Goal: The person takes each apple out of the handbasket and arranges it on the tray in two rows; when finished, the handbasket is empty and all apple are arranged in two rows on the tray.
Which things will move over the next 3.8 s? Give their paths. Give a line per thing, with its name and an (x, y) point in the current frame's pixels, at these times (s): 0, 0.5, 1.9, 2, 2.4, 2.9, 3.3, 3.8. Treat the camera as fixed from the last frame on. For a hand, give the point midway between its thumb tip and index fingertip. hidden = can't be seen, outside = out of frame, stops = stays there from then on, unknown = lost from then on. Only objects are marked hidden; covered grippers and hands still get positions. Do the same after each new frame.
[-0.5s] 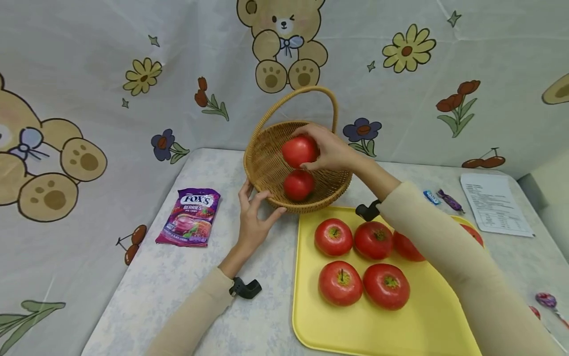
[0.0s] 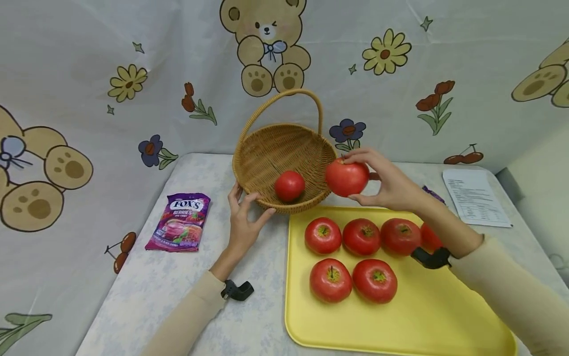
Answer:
red apple: (347, 177) (396, 227) (421, 280) (421, 281) (419, 277) stops
right hand: (352, 183) (405, 235) (428, 296) (428, 295) (431, 295) (413, 247) (336, 196) (294, 191)

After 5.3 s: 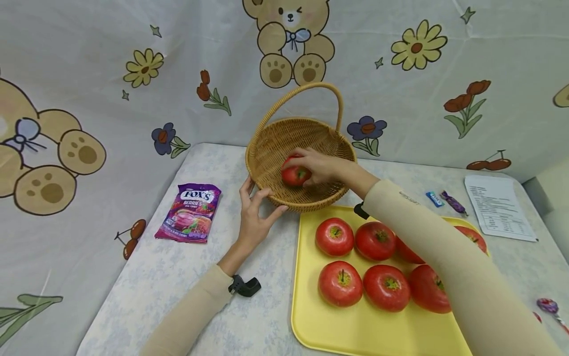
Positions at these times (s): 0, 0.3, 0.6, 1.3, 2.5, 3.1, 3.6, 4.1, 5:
red apple: (296, 173) (295, 173) (295, 172) (302, 170) (424, 201) (474, 244) (498, 268) (501, 289) (483, 292)
right hand: (297, 178) (296, 176) (296, 175) (304, 173) (432, 209) (484, 251) (505, 277) (509, 294) (488, 291)

